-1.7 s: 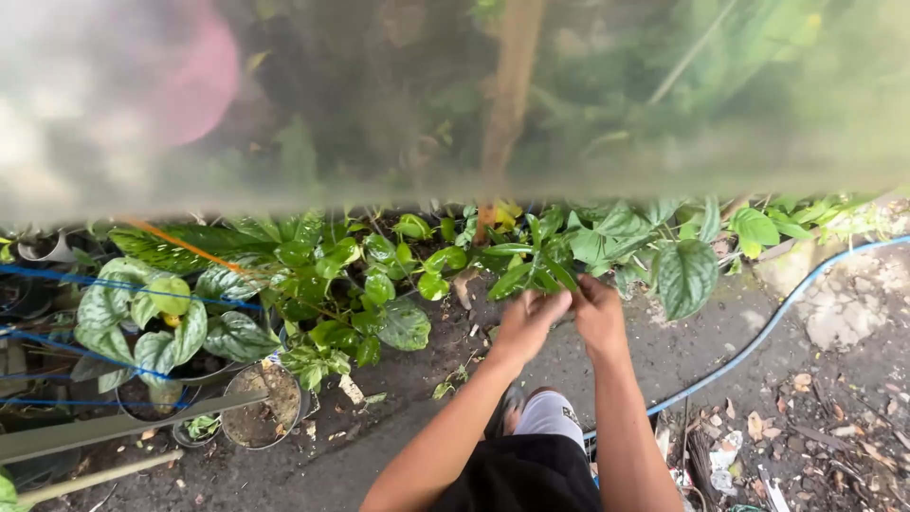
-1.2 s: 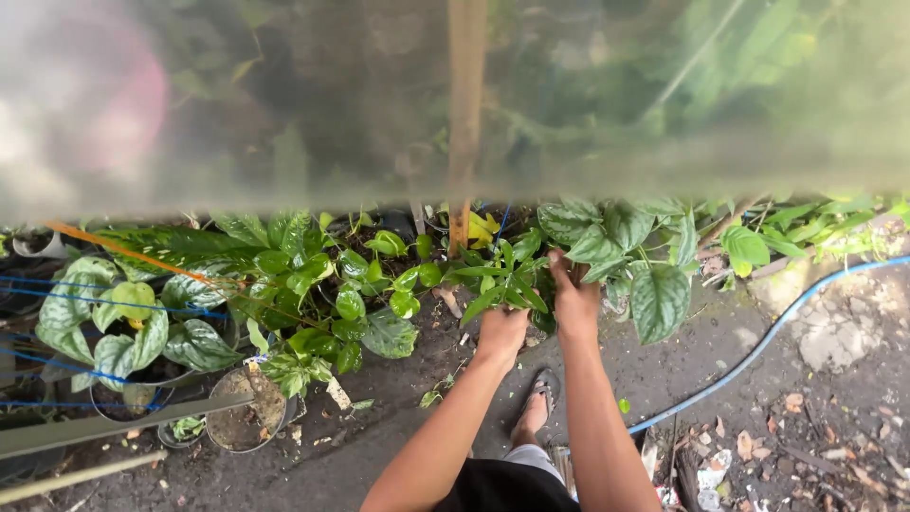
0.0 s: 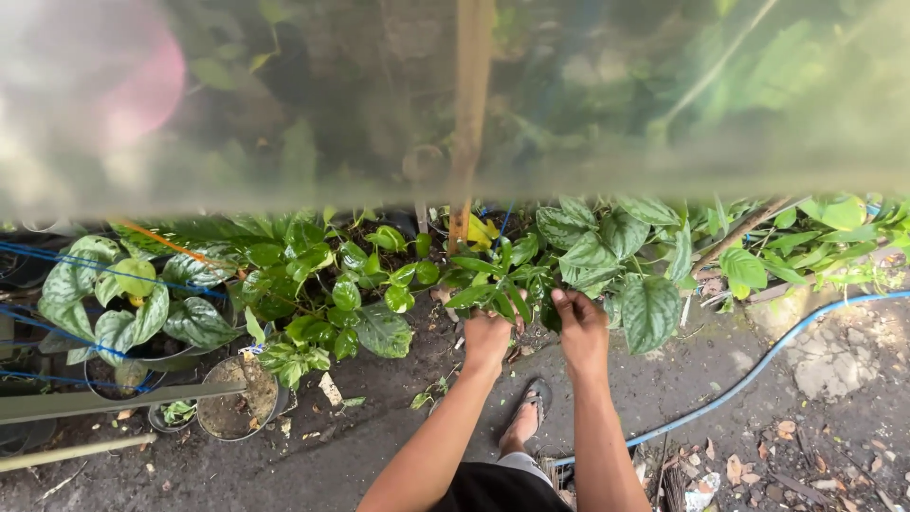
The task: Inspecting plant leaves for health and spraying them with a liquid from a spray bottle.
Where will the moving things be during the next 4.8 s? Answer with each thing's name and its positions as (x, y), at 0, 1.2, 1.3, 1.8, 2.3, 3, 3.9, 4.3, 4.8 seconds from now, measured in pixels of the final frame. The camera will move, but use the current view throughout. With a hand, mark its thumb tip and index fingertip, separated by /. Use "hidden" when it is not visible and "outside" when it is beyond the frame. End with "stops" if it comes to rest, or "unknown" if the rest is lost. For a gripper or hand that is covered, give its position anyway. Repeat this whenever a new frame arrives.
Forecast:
pink spray bottle with white trigger head: (102, 71) (102, 71) (102, 71) (102, 71) (102, 71) (102, 71) (102, 71) (307, 227) (487, 454)
left hand: (528, 293)/(522, 305) (455, 289)/(466, 279) (446, 279)/(474, 274) (500, 334)/(481, 296) (469, 331)/(450, 303) (476, 318)/(471, 316) (195, 177)/outside (296, 234)/(330, 196) (420, 345)/(436, 315)
right hand: (551, 295)/(545, 299) (554, 321)/(546, 306) (523, 334)/(520, 314) (507, 319)/(503, 316) (457, 326)/(466, 311) (485, 318)/(482, 325) (420, 433)/(416, 400) (416, 427)/(416, 367) (463, 449)/(467, 393)

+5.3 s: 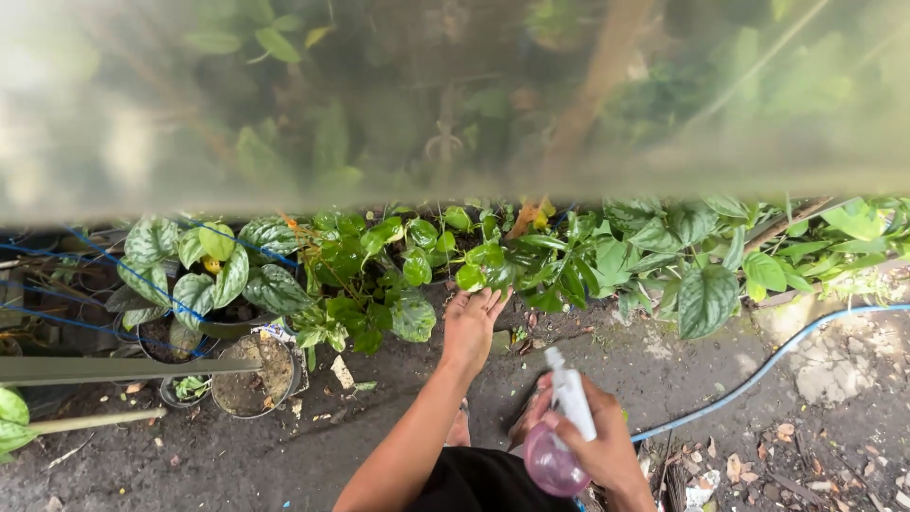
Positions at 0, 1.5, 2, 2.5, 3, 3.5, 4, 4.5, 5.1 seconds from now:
pink spray bottle with white trigger head: (560, 438) (295, 24) (257, 15) (257, 15) (257, 15) (257, 15) (257, 15) (257, 15) outside
left hand: (490, 291)/(482, 296) (224, 57)/outside (507, 297)/(486, 284) (508, 312)/(506, 307) (510, 297)/(511, 294) (513, 290)/(510, 289) (524, 314)/(509, 298) (501, 325)/(505, 327) (274, 153)/outside
right hand: (546, 419)/(540, 386) (532, 398)/(520, 397) (519, 358)/(510, 356) (508, 302)/(514, 296) (525, 290)/(525, 294) (532, 301)/(529, 307) (524, 298)/(527, 319) (569, 326)/(580, 303) (536, 351)/(532, 351)

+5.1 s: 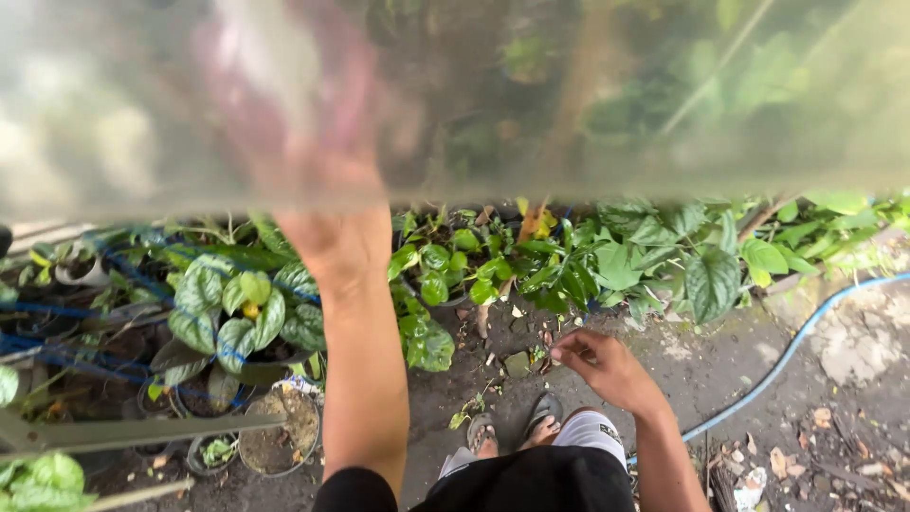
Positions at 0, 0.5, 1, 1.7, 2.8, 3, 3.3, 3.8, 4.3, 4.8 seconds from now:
pink spray bottle with white trigger head: (284, 71) (657, 376) (725, 451) (740, 432) (740, 454) (739, 457) (737, 469) (761, 487) (741, 446) (803, 406)
left hand: (332, 190)/(225, 53) (640, 423)/(608, 348) (699, 295)/(665, 276) (658, 254)/(620, 242) (642, 282)/(634, 281) (649, 291)/(625, 279) (643, 274)/(636, 272) (666, 280)/(666, 279) (612, 295)/(627, 283) (669, 302)/(653, 290)
right hand: (556, 354)/(552, 356) (639, 375)/(660, 314) (720, 431)/(714, 436) (733, 414)/(720, 415) (741, 437)/(701, 414) (727, 438)/(695, 418) (744, 456)/(721, 437) (762, 466)/(728, 443) (745, 432)/(713, 424) (813, 401)/(776, 380)

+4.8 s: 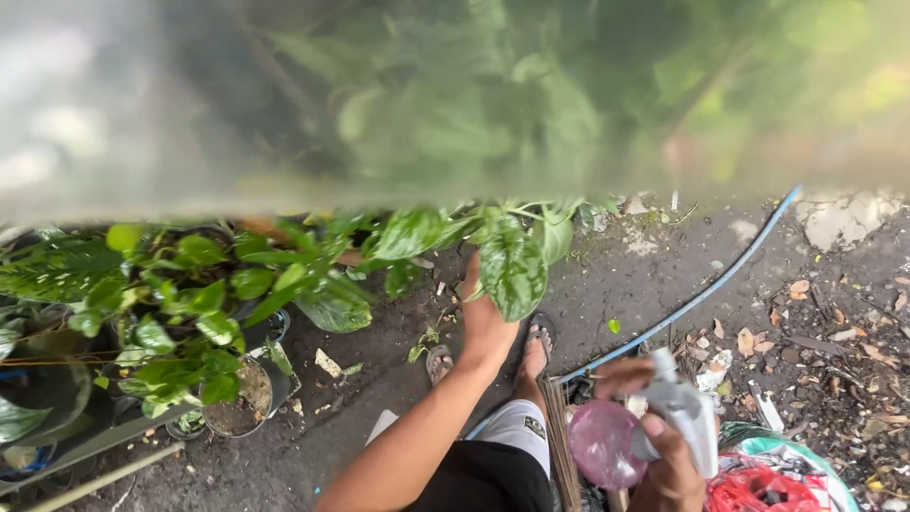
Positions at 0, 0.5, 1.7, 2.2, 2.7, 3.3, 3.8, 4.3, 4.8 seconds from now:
pink spray bottle with white trigger head: (633, 432) (726, 346) outside outside outside outside outside hidden outside
left hand: (524, 267)/(508, 252) (529, 179)/(542, 180) (616, 148)/(617, 166) (536, 156)/(513, 166) (571, 168)/(573, 151) (527, 148)/(520, 165) (864, 40)/(779, 40) unknown
right hand: (648, 423)/(621, 382) (720, 337)/(678, 320) outside/(838, 113) outside/(876, 118) (893, 106)/(841, 128) (908, 98)/(850, 130) outside outside outside

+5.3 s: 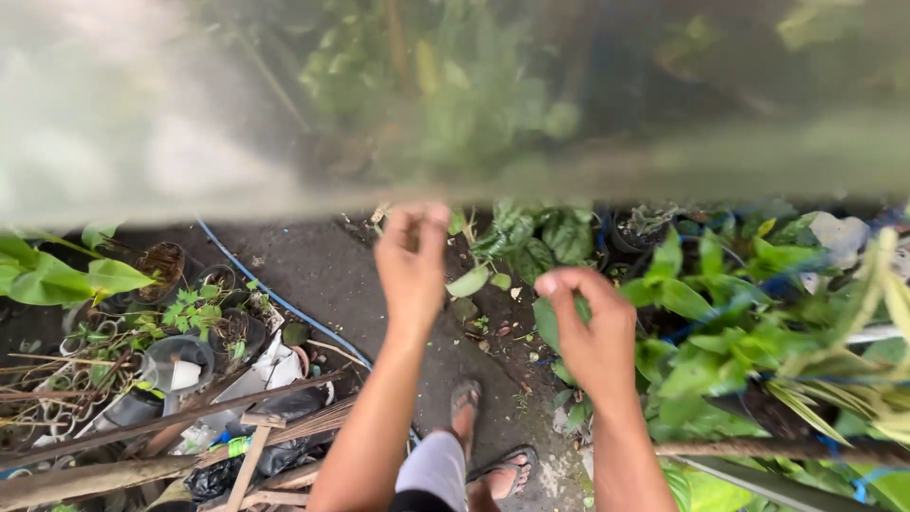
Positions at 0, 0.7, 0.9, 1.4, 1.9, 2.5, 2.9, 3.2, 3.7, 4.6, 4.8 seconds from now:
left hand: (441, 214)/(442, 204) (486, 229)/(498, 223) (474, 197)/(466, 194) (478, 212)/(482, 210) (473, 199)/(488, 203) (445, 119)/(417, 96) (445, 184)/(451, 157) (432, 190)/(434, 152) (442, 196)/(447, 165) (458, 167)/(463, 169) (449, 145)/(444, 129)
right hand: (550, 282)/(539, 282) (522, 200)/(535, 185) (521, 204)/(528, 195) (502, 207)/(505, 203) (508, 196)/(509, 195) (516, 208)/(525, 202) (417, 182)/(437, 147) (411, 197)/(423, 149) (463, 180)/(485, 155) (476, 173)/(490, 162) (469, 177)/(482, 163)

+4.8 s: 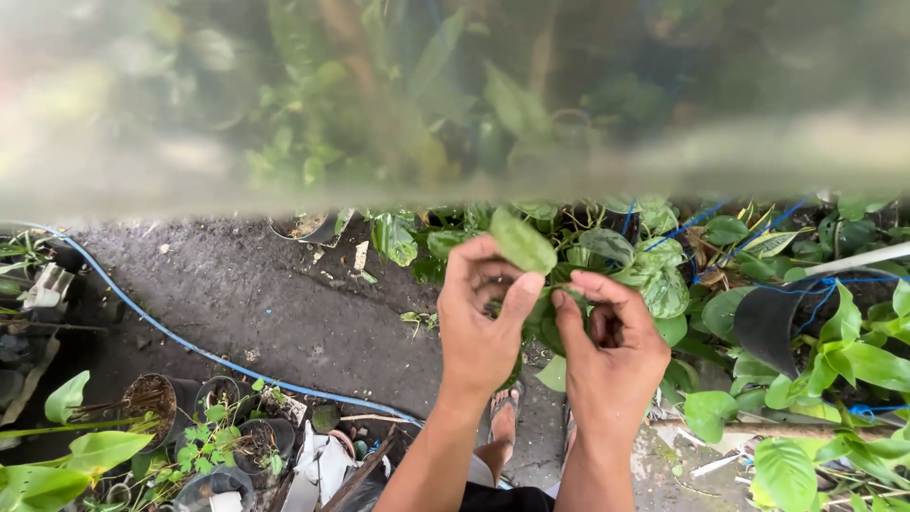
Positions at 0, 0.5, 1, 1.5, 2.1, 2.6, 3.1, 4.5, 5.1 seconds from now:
left hand: (541, 277)/(519, 251) (529, 276)/(530, 271) (504, 275)/(529, 279) (543, 295)/(523, 267) (496, 268)/(524, 293) (491, 245)/(505, 218) (587, 276)/(567, 247) (570, 281)/(570, 231) (560, 270)/(569, 227)
right hand: (565, 296)/(579, 276) (533, 294)/(550, 254) (535, 296)/(550, 278) (549, 288)/(547, 278) (542, 291)/(544, 281) (575, 321)/(575, 314) (588, 284)/(599, 255) (607, 271)/(605, 275) (596, 265)/(600, 259)

